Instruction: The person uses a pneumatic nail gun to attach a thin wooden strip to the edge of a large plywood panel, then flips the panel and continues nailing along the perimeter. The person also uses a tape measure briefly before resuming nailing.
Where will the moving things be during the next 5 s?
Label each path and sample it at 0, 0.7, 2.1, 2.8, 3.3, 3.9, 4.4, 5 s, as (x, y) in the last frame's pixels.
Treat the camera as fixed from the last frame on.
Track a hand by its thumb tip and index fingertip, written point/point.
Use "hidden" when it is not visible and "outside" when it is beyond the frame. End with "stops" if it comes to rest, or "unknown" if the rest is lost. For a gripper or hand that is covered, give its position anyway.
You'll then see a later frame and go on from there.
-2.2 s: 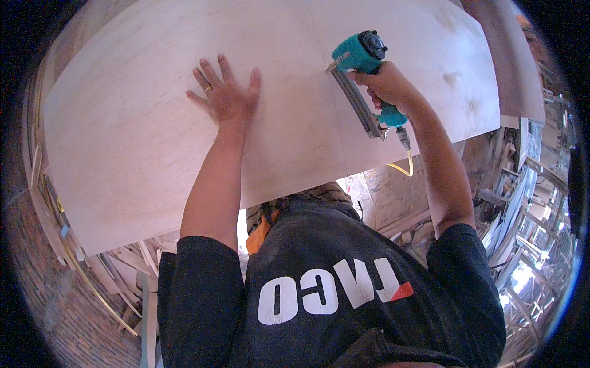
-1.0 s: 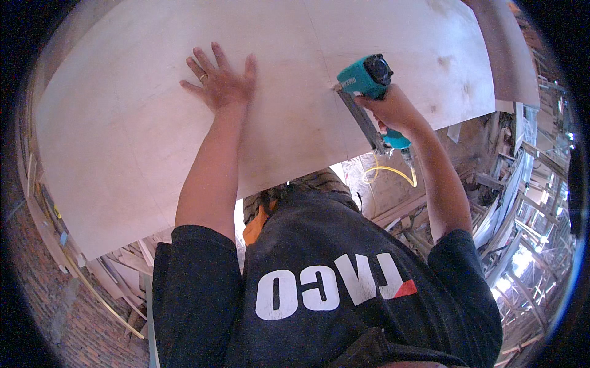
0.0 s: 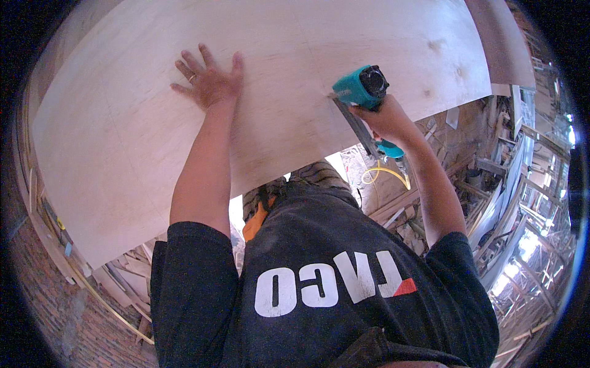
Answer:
teal pneumatic nail gun: (366, 105) (356, 147) (95, 57) (102, 36) (99, 41) (98, 42) (97, 59) (96, 75)
yellow air hose: (382, 170) (366, 203) (187, 146) (200, 111) (197, 113) (199, 117) (193, 140) (187, 164)
right hand: (351, 109)/(363, 116) (347, 144)/(354, 139) (82, 60)/(95, 57) (85, 41)/(98, 35) (85, 48)/(97, 42) (84, 50)/(97, 43) (82, 67)/(98, 59) (82, 83)/(98, 74)

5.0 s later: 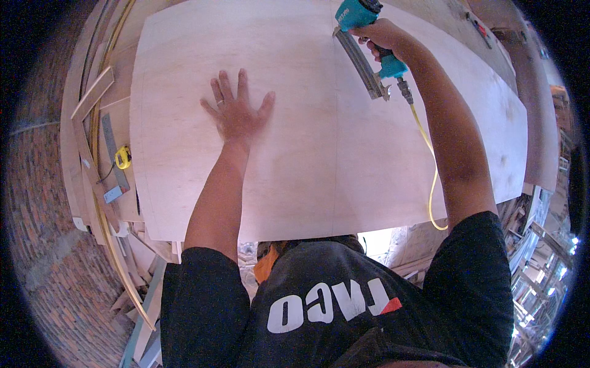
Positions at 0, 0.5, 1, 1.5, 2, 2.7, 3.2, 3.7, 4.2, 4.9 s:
teal pneumatic nail gun: (367, 42) (371, 58) (373, 55) (378, 51) (381, 84) (384, 103) (381, 112) (361, 103) (355, 100) (379, 125)
yellow air hose: (435, 171) (439, 185) (441, 198) (445, 188) (439, 202) (427, 202) (434, 216) (439, 225) (430, 223) (414, 220)
right hand: (348, 32)/(363, 42) (351, 48)/(365, 58) (353, 46)/(367, 55) (362, 39)/(373, 50) (363, 77)/(377, 87) (368, 102)/(381, 111) (363, 116)/(376, 122) (359, 125)/(367, 134) (343, 111)/(357, 118) (362, 126)/(373, 132)

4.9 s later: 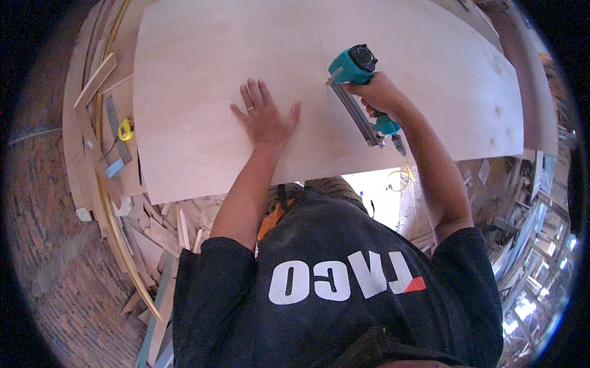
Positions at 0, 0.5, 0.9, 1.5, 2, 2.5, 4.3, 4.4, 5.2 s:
teal pneumatic nail gun: (360, 88) (361, 95) (364, 103) (364, 130) (360, 137) (356, 142) (392, 245) (393, 245) hidden
yellow air hose: (404, 177) (399, 185) (401, 186) (397, 202) (392, 203) (390, 206) (418, 177) (420, 176) (431, 183)
right hand: (344, 89)/(355, 95) (347, 95)/(360, 103) (349, 104)/(363, 112) (352, 135)/(362, 140) (347, 143)/(356, 141) (346, 151)/(354, 147) (387, 239)/(383, 243) (390, 239)/(386, 244) (428, 220)/(425, 224)

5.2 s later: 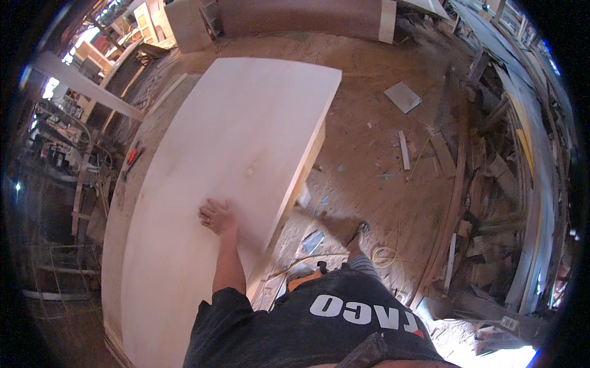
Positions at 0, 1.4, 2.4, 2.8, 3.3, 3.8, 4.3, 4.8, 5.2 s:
teal pneumatic nail gun: hidden (423, 81) (324, 35) (293, 25) (272, 31) (235, 33) (210, 50) (181, 62) (167, 64)
yellow air hose: (380, 258) hidden hidden hidden (248, 41) (253, 51) (258, 60) (260, 73) (253, 71)
left hand: (227, 200)/(206, 200) (242, 101)/(227, 112) (224, 57)/(225, 59) (228, 49)/(228, 52) (218, 60)/(217, 62) (258, 47)/(259, 47) (247, 61)/(252, 64) (263, 72)/(272, 75) (259, 65)/(257, 69)
right hand: (411, 295)/(412, 302) (420, 79)/(425, 85) (310, 35)/(316, 37) (289, 27)/(294, 27) (270, 29)/(274, 31) (237, 31)/(237, 33) (206, 50)/(212, 53) (172, 59)/(177, 62) (158, 60)/(162, 65)

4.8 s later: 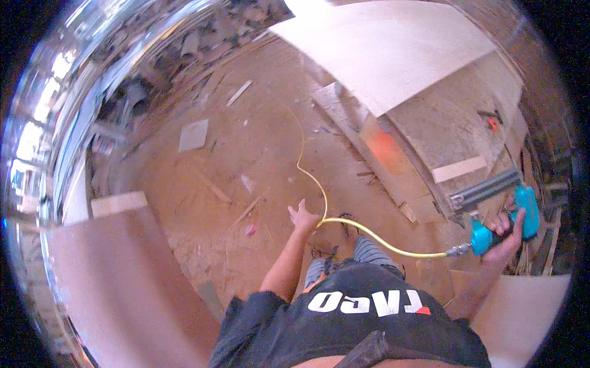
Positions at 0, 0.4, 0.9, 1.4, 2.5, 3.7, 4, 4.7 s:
teal pneumatic nail gun: (500, 210) (526, 225) (507, 237) (483, 266) (544, 191) (531, 97) (521, 80) (500, 62)
yellow air hose: (323, 221) (335, 214) (296, 191) (357, 180) (496, 115) (486, 99) (483, 104) (482, 114)
left hand: (318, 213)/(307, 202) (318, 219)/(326, 219) (261, 190)/(259, 187) (315, 137)/(311, 133) (506, 78)/(499, 78) (482, 90)/(479, 90) (479, 96)/(475, 97) (478, 109)/(478, 115)
right hand: (522, 212)/(509, 206) (545, 229)/(535, 214) (521, 238)/(514, 230) (492, 264)/(487, 261) (545, 187)/(544, 191) (530, 95)/(531, 98) (519, 77)/(521, 80) (497, 58)/(499, 61)

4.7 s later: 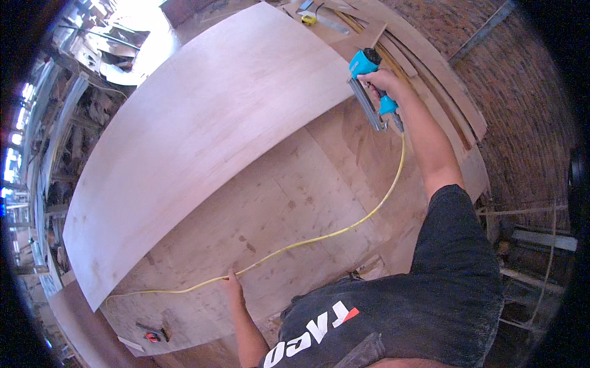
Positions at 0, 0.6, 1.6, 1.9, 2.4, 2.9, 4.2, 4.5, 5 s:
teal pneumatic nail gun: (371, 85) (369, 90) (354, 100) (348, 98) (325, 106) (305, 128) (274, 143) (262, 146) (237, 159)
yellow air hose: (258, 262) (262, 266) (251, 279) (254, 277) (252, 276) (252, 282) (254, 281) (252, 280) (247, 280)
left hand: (230, 268)/(232, 275) (234, 273)/(223, 276) (227, 283)/(221, 285) (232, 282)/(224, 284) (231, 278)/(222, 280) (235, 283)/(227, 286) (241, 280)/(227, 284) (240, 279)/(226, 282) (236, 278)/(224, 281)
right hand: (356, 76)/(367, 82) (355, 85)/(365, 89) (339, 98)/(351, 101) (333, 95)/(345, 98) (310, 110)/(323, 110) (292, 132)/(306, 131) (261, 148)/(276, 146) (251, 155)/(265, 151) (228, 167)/(242, 162)

